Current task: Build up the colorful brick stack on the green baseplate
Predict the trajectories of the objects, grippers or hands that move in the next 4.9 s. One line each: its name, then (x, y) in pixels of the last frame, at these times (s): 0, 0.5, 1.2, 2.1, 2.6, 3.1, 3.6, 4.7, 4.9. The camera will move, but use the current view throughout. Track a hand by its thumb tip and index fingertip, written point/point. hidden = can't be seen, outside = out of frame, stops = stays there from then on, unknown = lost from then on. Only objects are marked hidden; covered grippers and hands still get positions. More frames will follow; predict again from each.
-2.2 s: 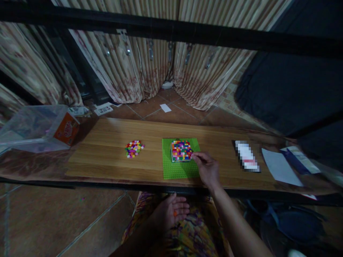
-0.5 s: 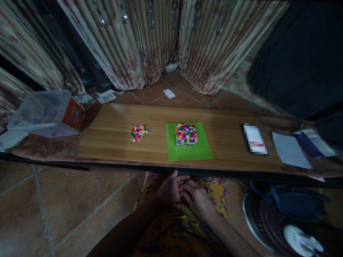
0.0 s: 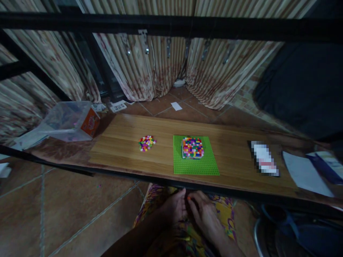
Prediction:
small orange brick: (190, 197) (191, 198) (200, 151) (201, 150) (200, 153) hidden hidden hidden hidden
left hand: (185, 189)/(194, 196) (190, 196)/(192, 200) (188, 193)/(193, 199) (188, 194)/(193, 198) (189, 197)/(194, 198) (143, 171)/(149, 168) unknown
right hand: (191, 201)/(187, 202) (193, 200)/(188, 200) (202, 152)/(199, 153) (201, 151)/(201, 151) (200, 151)/(202, 152) (161, 159)/(164, 147) (139, 149)/(138, 139) (145, 141)/(145, 141) (145, 141)/(144, 141)

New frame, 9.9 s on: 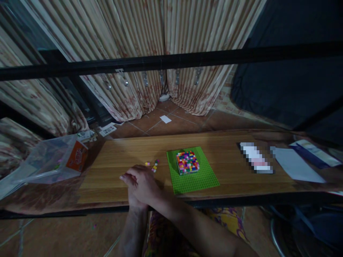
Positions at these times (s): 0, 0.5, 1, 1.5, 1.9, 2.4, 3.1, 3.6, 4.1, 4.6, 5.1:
bunch of loose colorful bricks: hidden hidden (130, 190) (133, 187) (136, 186) (135, 188) (137, 189) (136, 190) (138, 186) (142, 178) (140, 183)
right hand: (120, 175)/(122, 180) (132, 181)/(130, 187) (139, 176)/(143, 160) (139, 171)/(142, 171) (140, 172)/(142, 172) (140, 176)/(140, 176) (144, 176)/(145, 177) (142, 178)/(146, 178) (143, 157)/(149, 164) (142, 159)/(143, 169) (136, 163)/(134, 174)

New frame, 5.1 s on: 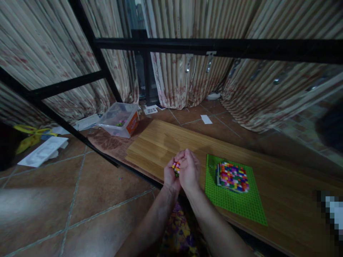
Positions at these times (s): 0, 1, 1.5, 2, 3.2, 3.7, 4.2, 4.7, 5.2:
bunch of loose colorful bricks: (176, 168) (173, 167) (178, 167) (184, 167) (216, 169) (205, 191) (226, 178) (213, 155) (208, 155)
left hand: (176, 158)/(179, 157) (171, 160)/(174, 158) (175, 159)/(178, 156) (182, 158)/(185, 157) (214, 159)/(218, 159) (210, 179)/(211, 178) (226, 167)/(233, 167) (214, 147)/(217, 146) (206, 146)/(210, 146)
right hand: (188, 150)/(181, 159) (190, 161)/(188, 163) (181, 161)/(180, 159) (200, 184)/(195, 181) (210, 196)/(204, 194) (213, 195)/(208, 193) (217, 194)/(213, 193) (207, 181)/(203, 178) (221, 174)/(216, 172)

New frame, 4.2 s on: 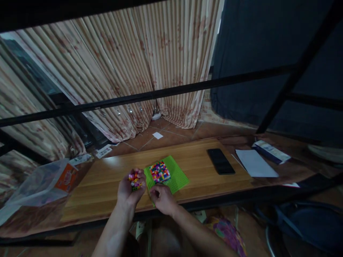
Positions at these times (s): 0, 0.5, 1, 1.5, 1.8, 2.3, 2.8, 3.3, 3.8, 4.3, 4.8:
bunch of loose colorful bricks: (136, 180) (136, 168) (136, 170) (139, 169) (140, 169) (140, 170) (139, 169) (140, 169) (136, 169) stops
small pink brick: hidden hidden hidden hidden hidden (143, 171) (140, 173) (141, 174) (157, 163) (159, 169) (159, 172)
left hand: (136, 173)/(135, 171) (136, 161)/(135, 160) (135, 163)/(134, 162) (137, 162)/(138, 161) (138, 162)/(140, 161) (139, 163)/(140, 162) (137, 162)/(139, 161) (138, 163)/(140, 162) (134, 163)/(135, 161) stops
right hand: (152, 195)/(149, 195) (145, 189)/(140, 190) (145, 178)/(142, 179) (144, 173)/(141, 168) (145, 172)/(141, 166) (144, 171)/(141, 168) (141, 175)/(137, 172) (141, 175)/(139, 175) (156, 164)/(158, 163) (159, 170)/(158, 171) (159, 171)/(158, 172)

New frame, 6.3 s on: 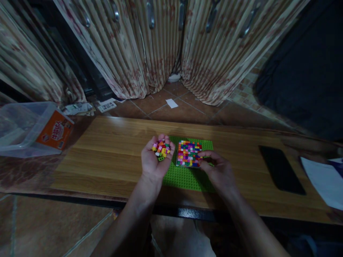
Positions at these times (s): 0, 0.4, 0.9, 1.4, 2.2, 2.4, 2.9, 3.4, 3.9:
bunch of loose colorful bricks: (161, 149) (166, 150) (166, 150) (170, 152) (176, 154) (175, 154) (163, 150) stops
small dark green brick: hidden (171, 147) (174, 147) (178, 149) (184, 152) (187, 153) (189, 153) (197, 156) (194, 160)
left hand: (157, 138)/(161, 137) (160, 138)/(165, 138) (162, 137)/(169, 137) (166, 139)/(174, 139) (174, 140)/(183, 141) (173, 140)/(182, 140) (158, 139)/(163, 138) stops
right hand: (199, 160)/(197, 156) (201, 159)/(198, 156) (188, 162)/(182, 160) (190, 160)/(184, 155) (188, 157)/(185, 151) (191, 156)/(186, 151) (193, 156)/(189, 153) (198, 159)/(198, 156) (195, 161)/(195, 160)

